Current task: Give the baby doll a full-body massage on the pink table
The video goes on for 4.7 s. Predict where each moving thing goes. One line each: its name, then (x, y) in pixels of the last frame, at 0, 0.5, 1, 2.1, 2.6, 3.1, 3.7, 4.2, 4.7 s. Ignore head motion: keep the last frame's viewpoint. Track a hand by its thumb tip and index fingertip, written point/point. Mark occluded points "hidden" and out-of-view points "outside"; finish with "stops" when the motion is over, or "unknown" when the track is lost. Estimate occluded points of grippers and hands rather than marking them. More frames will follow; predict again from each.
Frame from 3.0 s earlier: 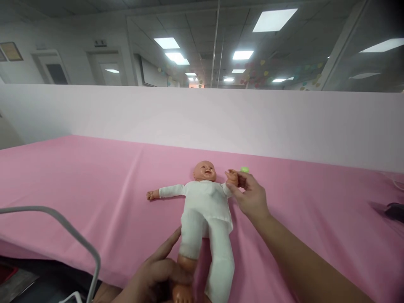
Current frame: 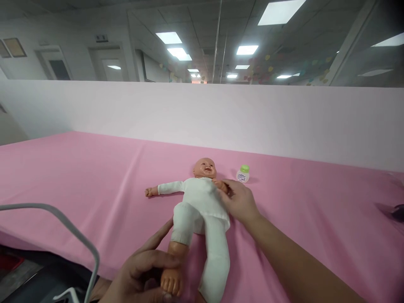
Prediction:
right hand: (220, 190)/(218, 183) (248, 183)/(257, 182) (246, 178)/(254, 174) (234, 178)/(238, 172) (247, 185)/(250, 183) (243, 188)/(247, 181) (218, 298)/(219, 251) unknown

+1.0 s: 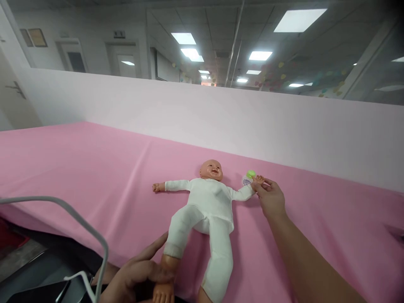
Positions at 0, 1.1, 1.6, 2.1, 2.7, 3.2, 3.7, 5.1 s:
left hand: outside/(163, 277) (177, 302)/(183, 271) unknown
right hand: (253, 183)/(260, 180) (241, 182)/(245, 176) (251, 190)/(254, 188) (248, 192)/(252, 186) (219, 295)/(223, 250) unknown

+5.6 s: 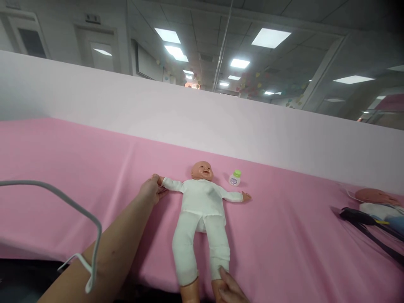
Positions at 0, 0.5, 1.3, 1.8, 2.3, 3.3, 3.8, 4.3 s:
left hand: (158, 176)/(159, 177) (188, 183)/(187, 186) (181, 177)/(181, 178) (155, 177)/(157, 176) (178, 171)/(178, 171) (183, 175)/(183, 175) (160, 174)/(158, 175) (185, 178)/(183, 175)

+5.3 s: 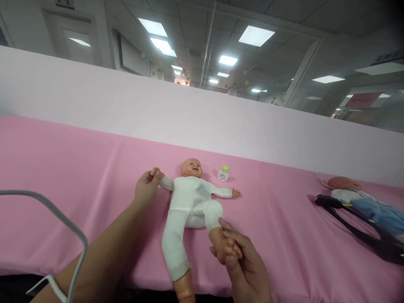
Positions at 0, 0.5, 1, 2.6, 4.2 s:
left hand: (161, 172)/(162, 174) (149, 172)/(151, 177) (183, 194)/(185, 191) (170, 177)/(169, 177) (163, 173)/(162, 174)

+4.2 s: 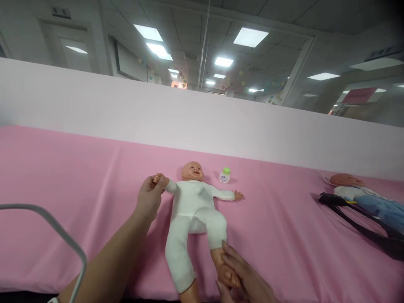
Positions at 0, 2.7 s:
left hand: (165, 178)/(163, 180) (172, 182)/(159, 173)

